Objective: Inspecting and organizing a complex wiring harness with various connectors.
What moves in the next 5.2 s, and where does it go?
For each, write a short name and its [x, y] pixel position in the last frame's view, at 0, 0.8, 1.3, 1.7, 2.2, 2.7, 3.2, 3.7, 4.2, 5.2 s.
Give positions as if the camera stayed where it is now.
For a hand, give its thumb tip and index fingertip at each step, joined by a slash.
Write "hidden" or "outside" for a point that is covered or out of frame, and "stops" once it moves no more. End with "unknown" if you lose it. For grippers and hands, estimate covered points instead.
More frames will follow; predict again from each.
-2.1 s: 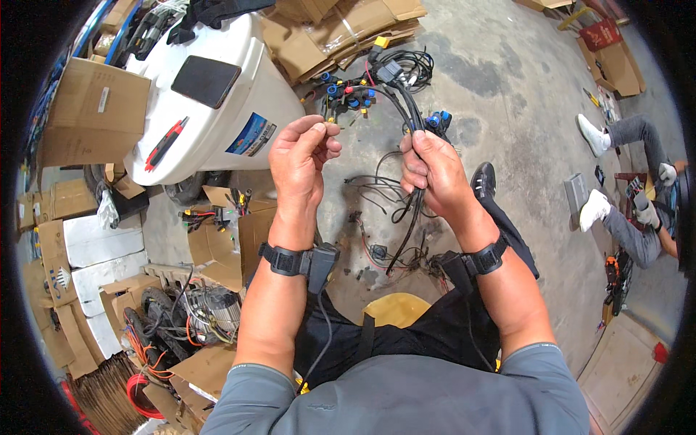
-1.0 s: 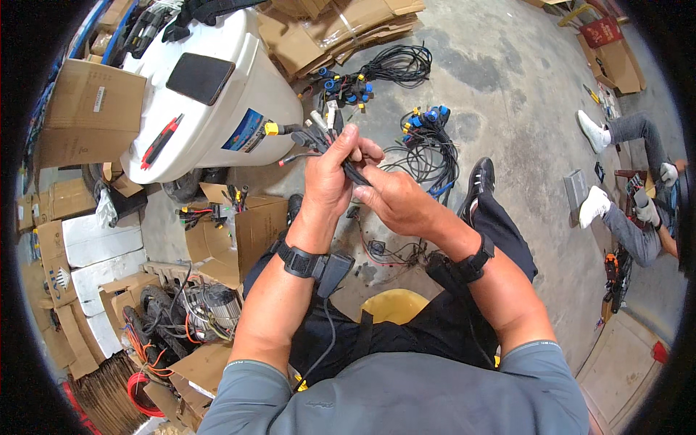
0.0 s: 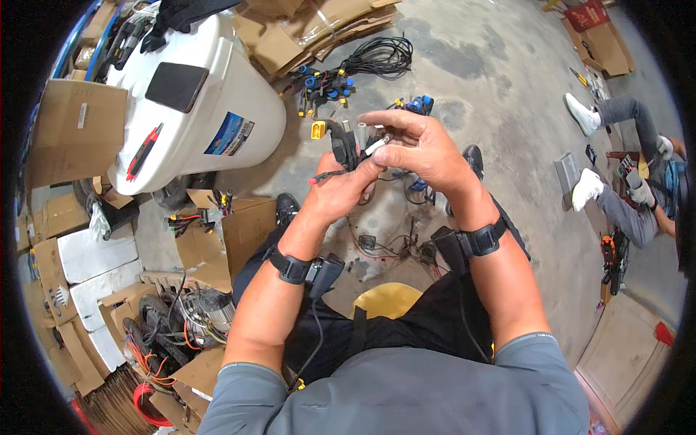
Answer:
black cable harness with yellow connector: [350, 158] [355, 169] [352, 163] [357, 162] [344, 149] [346, 148] [355, 154] [349, 156] [322, 165] [267, 173]
left hand: [381, 155]/[371, 177] [394, 185]/[385, 184] [380, 172]/[381, 171] [384, 172]/[384, 160] [366, 163]/[367, 164] [374, 152]/[375, 149] [382, 160]/[384, 160] [384, 154]/[384, 156] [318, 124]/[335, 158] [182, 135]/[220, 153]
right hand: [378, 151]/[366, 120] [362, 172]/[363, 150] [356, 181]/[350, 144] [355, 189]/[350, 134] [352, 181]/[344, 158] [374, 149]/[369, 135] [372, 149]/[366, 124] [363, 164]/[359, 124] [340, 195]/[340, 152] [335, 207]/[349, 205]

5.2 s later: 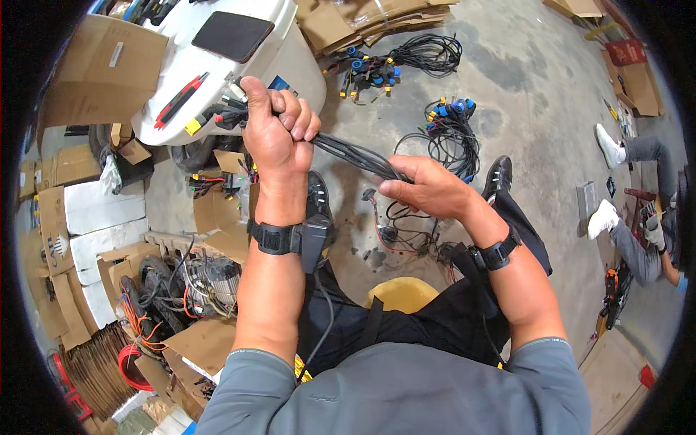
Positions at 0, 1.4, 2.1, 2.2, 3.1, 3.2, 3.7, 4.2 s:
black cable harness with yellow connector: [321, 141] [295, 139] [301, 143] [305, 142] [315, 134] [313, 134] [323, 134] [334, 141]
left hand: [236, 83]/[274, 111] [191, 106]/[228, 117] [179, 112]/[208, 119] [178, 111]/[208, 120] [177, 112]/[207, 118] [180, 110]/[211, 118] [222, 79]/[265, 103] [252, 77]/[293, 109]
right hand: [382, 189]/[394, 190] [411, 192]/[422, 179] [406, 189]/[413, 179] [408, 189]/[413, 180] [431, 162]/[417, 154] [435, 162]/[421, 153] [424, 191]/[420, 159] [365, 177]/[367, 164]

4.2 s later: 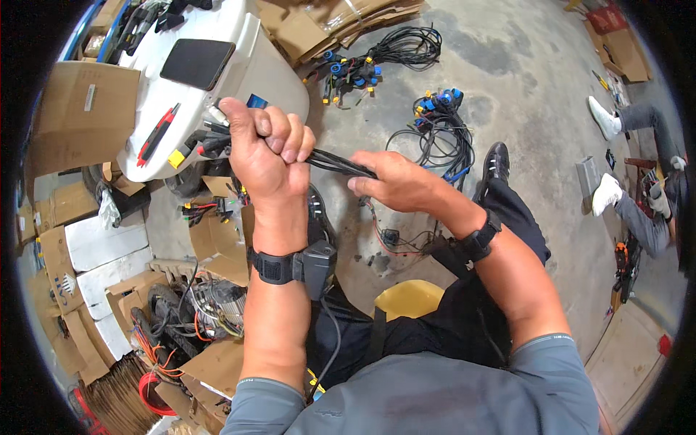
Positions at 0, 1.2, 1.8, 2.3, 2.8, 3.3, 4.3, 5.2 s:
black cable harness with yellow connector: [313, 158] [296, 167] [359, 184] [378, 181] [375, 173] [364, 164] [387, 168] [332, 143]
left hand: [216, 106]/[264, 133] [207, 102]/[235, 140] [385, 152]/[385, 165] [406, 165]/[407, 175] [393, 138]/[392, 161] [365, 117]/[374, 143] [423, 184]/[411, 167] [351, 129]/[339, 127]
right hand: [353, 188]/[354, 173] [393, 194]/[399, 186] [407, 216]/[404, 209] [402, 206]/[403, 204] [400, 197]/[401, 166] [398, 183]/[395, 156] [413, 172]/[414, 144] [410, 167]/[411, 149]

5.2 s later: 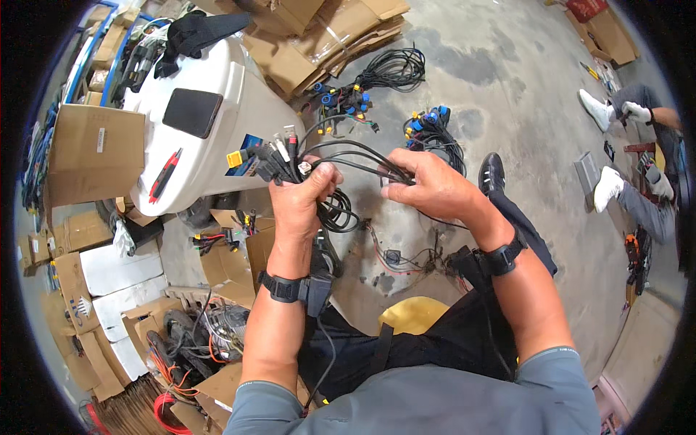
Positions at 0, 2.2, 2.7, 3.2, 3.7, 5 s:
black cable harness with yellow connector: [315, 179] [311, 172] [265, 175] [316, 178] [311, 177] [303, 167]
left hand: [330, 165]/[321, 164] [281, 124]/[288, 156] [229, 134]/[240, 157] [292, 139]/[304, 150] [306, 146]/[316, 156] [310, 143]/[317, 145]
right hand: [389, 194]/[391, 176] [378, 194]/[374, 174] [411, 200]/[413, 201] [383, 193]/[376, 187] [367, 190]/[368, 182] [375, 184]/[371, 185]

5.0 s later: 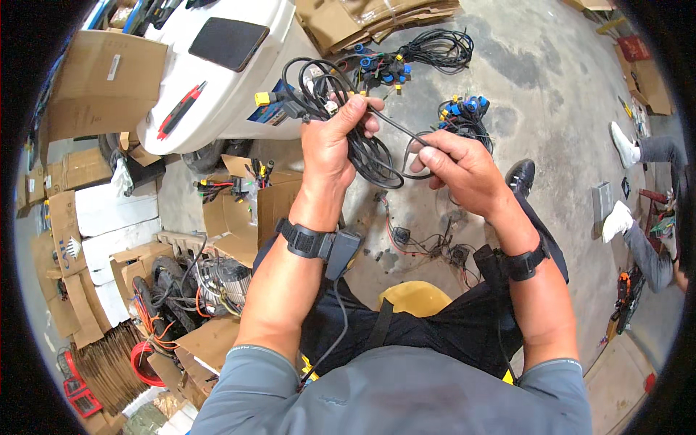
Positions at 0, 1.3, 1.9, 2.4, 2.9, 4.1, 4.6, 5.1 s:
black cable harness with yellow connector: [346, 122] [415, 162] [389, 151] [375, 140] [346, 140] [397, 157] [390, 150] [356, 144]
left hand: [361, 97]/[365, 102] [439, 172]/[435, 156] [408, 125]/[404, 124] [388, 112]/[393, 119] [336, 88]/[344, 125] [424, 146]/[416, 153] [409, 135]/[407, 141] [368, 104]/[369, 113]
right hand: [421, 157]/[414, 157] [440, 142]/[438, 132] [419, 154]/[430, 134] [407, 184]/[417, 134] [421, 188]/[424, 164] [431, 145]/[419, 135] [429, 148]/[421, 121] [451, 136]/[440, 121]

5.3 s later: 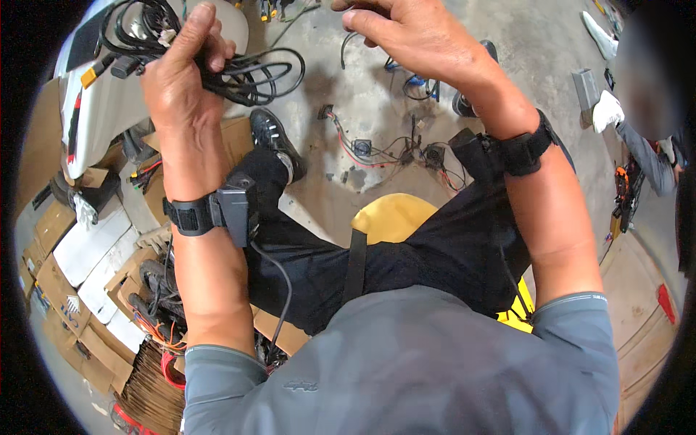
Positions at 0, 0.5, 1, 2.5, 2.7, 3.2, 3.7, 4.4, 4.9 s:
black cable harness with yellow connector: [212, 63] [198, 95] [189, 133] [307, 208] [307, 220] [364, 208] [348, 192] [347, 187] [343, 162]
small black module with red wires and socket: [362, 147] [362, 147] [358, 145] [418, 133] [432, 128] [416, 131] [408, 142] [335, 111] [322, 116]
left hand: [199, 9]/[205, 26] [146, 51]/[162, 43] [125, 171]/[127, 104] [321, 185]/[314, 194] [320, 195]/[312, 203] [382, 192]/[376, 198] [363, 178]/[360, 185] [365, 176]/[358, 177] [362, 150]/[352, 148]
right hand: [357, 10]/[344, 2] [411, 98]/[408, 87] [364, 174]/[368, 158] [423, 125]/[419, 135] [427, 124]/[421, 130] [413, 137]/[414, 137] [425, 141]/[425, 136] [365, 114]/[370, 112] [424, 173]/[425, 167]

